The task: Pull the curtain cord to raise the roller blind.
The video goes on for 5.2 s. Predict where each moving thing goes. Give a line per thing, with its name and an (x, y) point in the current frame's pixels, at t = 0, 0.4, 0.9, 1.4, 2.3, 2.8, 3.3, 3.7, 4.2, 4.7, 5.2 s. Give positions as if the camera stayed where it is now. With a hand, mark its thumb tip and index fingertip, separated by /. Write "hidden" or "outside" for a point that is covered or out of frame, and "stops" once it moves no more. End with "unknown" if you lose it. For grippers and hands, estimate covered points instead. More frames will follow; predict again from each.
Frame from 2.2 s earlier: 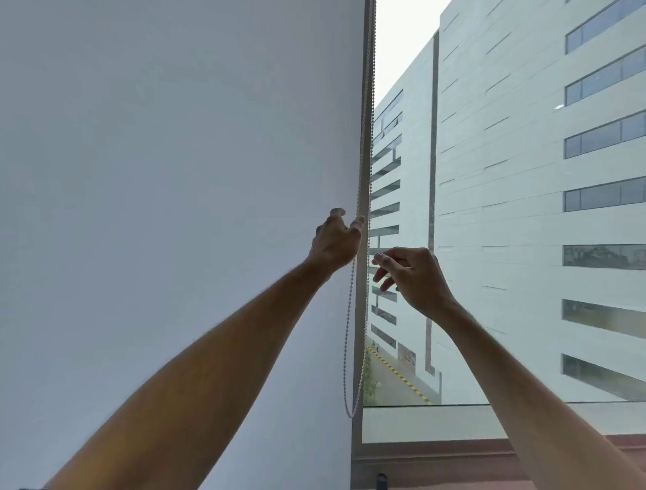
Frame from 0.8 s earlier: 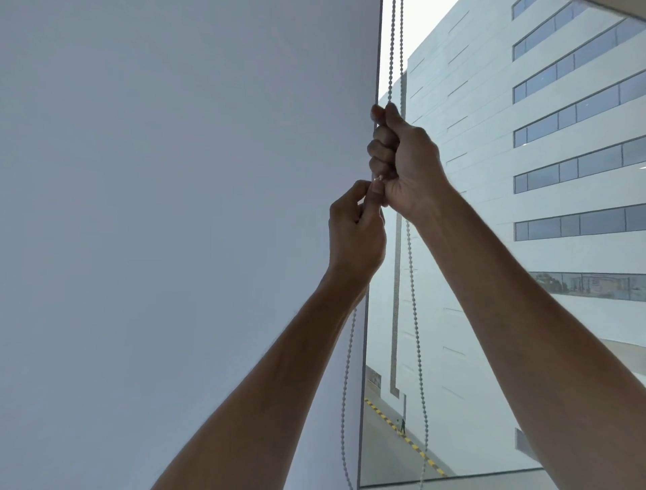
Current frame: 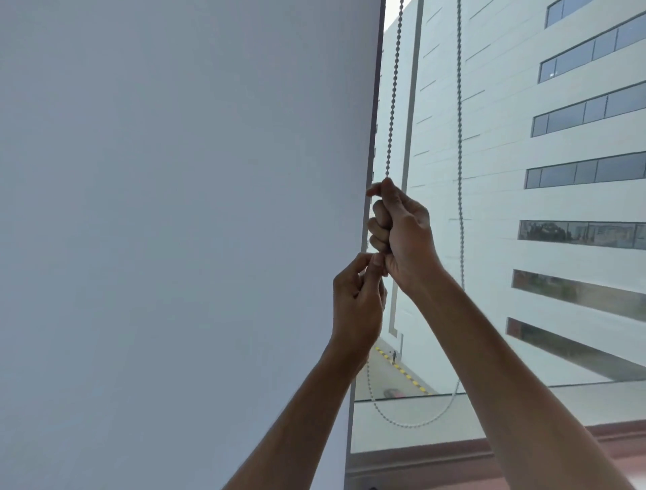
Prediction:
white beaded cord loop: (388, 174) (383, 265) (379, 303) (382, 237) (388, 42) (379, 86) (381, 180) (383, 195) (374, 275) (379, 257) (388, 178)
gray roller blind: (182, 242) (182, 280) (167, 276) (155, 212) (155, 212) (179, 151) (183, 184) (190, 224) (179, 272) (147, 128) (147, 128)
left hand: (375, 257)/(385, 284) (376, 349)/(387, 370) (384, 415)/(396, 441) (360, 194)/(385, 196) (387, 52)/(412, 72) (366, 91)/(389, 107) (374, 196)/(391, 214) (376, 280)/(396, 291) (370, 372)/(390, 387) (364, 373)/(389, 370) (395, 103)/(416, 110)
right hand: (384, 184)/(368, 197) (381, 281)/(365, 297) (374, 343)/(360, 363) (373, 346)/(369, 382) outside outside (377, 116)/(353, 113) (378, 211)/(356, 214) (369, 309)/(348, 316) (375, 316)/(354, 328) (370, 317)/(351, 350)

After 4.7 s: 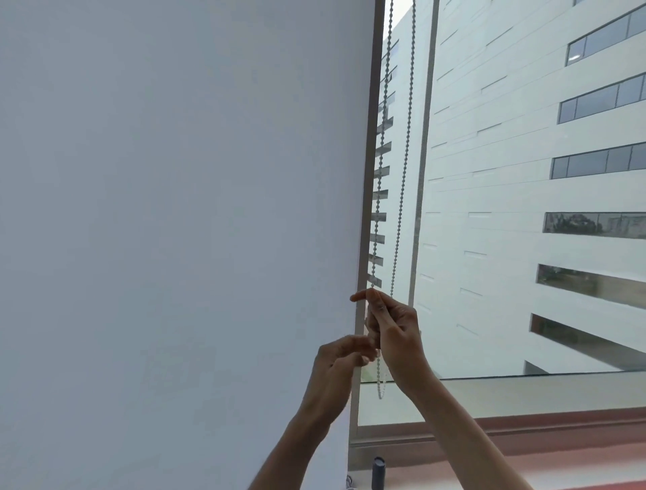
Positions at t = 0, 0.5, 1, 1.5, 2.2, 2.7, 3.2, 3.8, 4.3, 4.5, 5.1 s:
white beaded cord loop: (376, 242) (379, 171) (374, 120) (369, 64) (372, 165) (379, 189) (377, 251) (376, 234) (374, 167) (358, 160) (376, 52)
gray roller blind: (180, 242) (180, 242) (180, 242) (180, 242) (201, 160) (207, 201) (205, 220) (148, 164) stops
left hand: (362, 344)/(385, 342) (384, 106)/(404, 111) (369, 66)/(391, 73) (366, 74)/(389, 87) (369, 175)/(381, 201) (370, 266)/(378, 293) (378, 347)/(390, 375) (364, 348)/(377, 339) (379, 105)/(393, 112) (370, 65)/(375, 70) (367, 61)/(384, 77)
right hand: (373, 294)/(354, 305) (365, 294)/(349, 321) (382, 83)/(371, 93) outside (376, 98)/(359, 100) (376, 199)/(361, 206) (373, 287)/(357, 298) (371, 294)/(355, 315) (353, 287)/(333, 304) (379, 203)/(355, 216) outside

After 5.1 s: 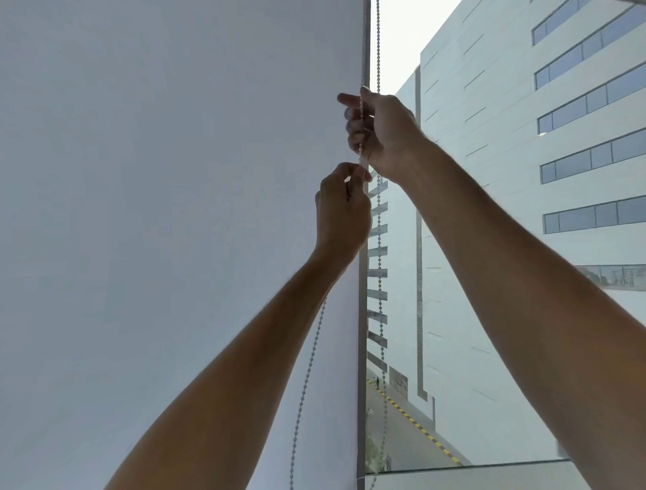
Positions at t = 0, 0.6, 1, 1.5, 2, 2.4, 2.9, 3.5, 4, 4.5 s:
white beaded cord loop: (361, 164) (372, 196) (373, 284) (382, 307) (374, 333) (373, 296) (365, 263) (374, 159) (374, 177) (385, 252)
gray roller blind: (180, 242) (200, 253) (204, 255) (214, 260) (194, 268) (176, 216) (176, 216) (176, 216) (211, 196) (223, 212)
left hand: (354, 172)/(370, 183) (361, 206)/(377, 213) (364, 293)/(379, 307) (381, 396)/(394, 415) (382, 444)/(398, 464) (349, 374)/(359, 354) (367, 175)/(384, 183) (371, 165)/(391, 182) (368, 184)/(388, 204) (379, 261)/(391, 283)
right hand: (360, 100)/(338, 105) (374, 136)/(355, 135) (369, 227)/(352, 231) (379, 325)/(363, 334) (372, 366)/(352, 380) (372, 363)/(360, 394) (365, 350)/(350, 382) (383, 101)/(363, 109) (375, 108)/(357, 111) (383, 190)/(367, 197)

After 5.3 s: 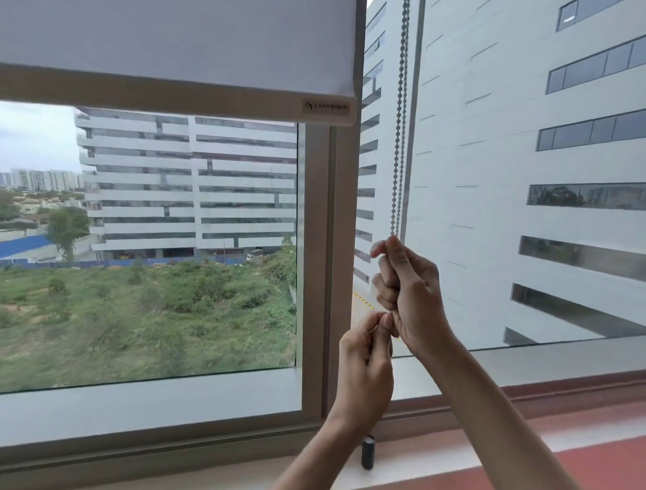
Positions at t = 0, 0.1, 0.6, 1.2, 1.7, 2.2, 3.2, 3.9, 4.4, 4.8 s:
white beaded cord loop: (393, 224) (391, 239) (385, 240) (390, 205) (368, 108) (376, 12) (382, 143) (375, 233) (378, 221) (374, 166)
gray roller blind: (179, 58) (186, 65) hidden hidden hidden hidden outside hidden hidden hidden
left hand: (385, 317)/(391, 347) (385, 329)/(393, 359) (389, 340)/(399, 375) (379, 158)/(395, 153) (377, 15)/(401, 31) (368, 24)/(380, 69) (374, 236)/(376, 264) (369, 338)/(385, 360) (352, 331)/(372, 311) (369, 80)/(392, 91)
right hand: (390, 241)/(373, 261) (390, 255)/(373, 276) (384, 264)/(370, 287) (384, 268)/(366, 301) (415, 101)/(389, 115) outside (380, 155)/(377, 182) (374, 269)/(369, 299) (375, 276)/(366, 310) (358, 284)/(342, 315)

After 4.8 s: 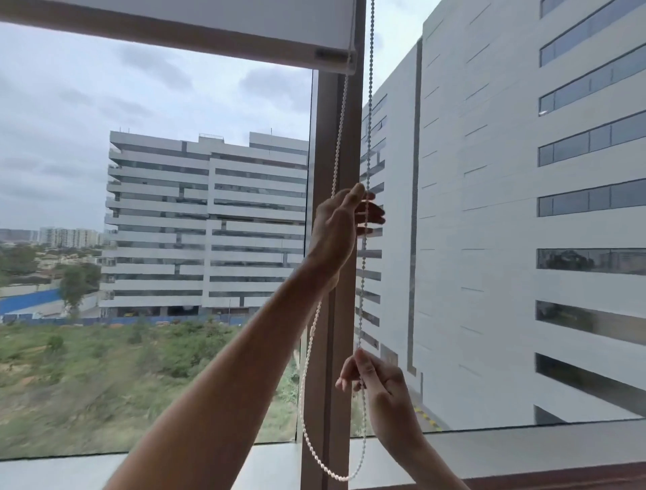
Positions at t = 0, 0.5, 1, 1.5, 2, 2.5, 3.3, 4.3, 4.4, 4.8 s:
white beaded cord loop: (364, 253) (358, 199) (360, 121) (366, 166) (362, 243) (370, 258) (375, 279) (359, 221) (360, 218) (370, 164)
gray roller blind: (187, 25) (187, 25) (187, 25) (201, 44) hidden hidden hidden hidden hidden hidden
left hand: (359, 190)/(378, 197) (362, 120)/(381, 133) (357, 126)/(367, 153) (363, 163)/(372, 186) (361, 253)/(367, 275) (367, 330)/(381, 347) (370, 398)/(386, 413) (360, 160)/(379, 165) (362, 160)/(380, 169) (365, 167)/(376, 185)
right hand: (353, 354)/(339, 383) (403, 127)/(391, 128) (361, 66)/(343, 71) (364, 107)/(354, 115) (363, 196)/(350, 206) (368, 273)/(356, 286) (373, 332)/(357, 349) (390, 213)/(370, 217) (391, 153)/(371, 161) (371, 96)/(361, 109)

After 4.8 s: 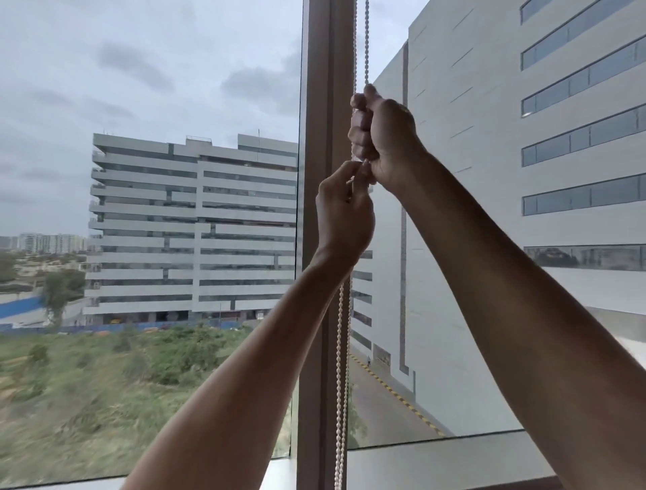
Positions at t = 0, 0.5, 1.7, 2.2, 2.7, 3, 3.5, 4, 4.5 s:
white beaded cord loop: (363, 167) (363, 212) (372, 294) (367, 296) (352, 273) (345, 244) (356, 182) (360, 225) (373, 279)
left hand: (358, 170)/(371, 189) (356, 220)/(370, 237) (375, 409)/(384, 434) (363, 419)/(381, 418) (342, 206)/(368, 214) (345, 188)/(362, 199) (352, 185)/(366, 208) (356, 235)/(362, 262) (369, 383)/(380, 407)
right hand: (364, 94)/(353, 107) (362, 159)/(362, 165) (368, 339)/(368, 369) (364, 349)/(360, 383) (349, 346)/(338, 391) (377, 245)/(348, 266) (361, 101)/(341, 106) (361, 163)/(362, 177) (373, 308)/(373, 336)

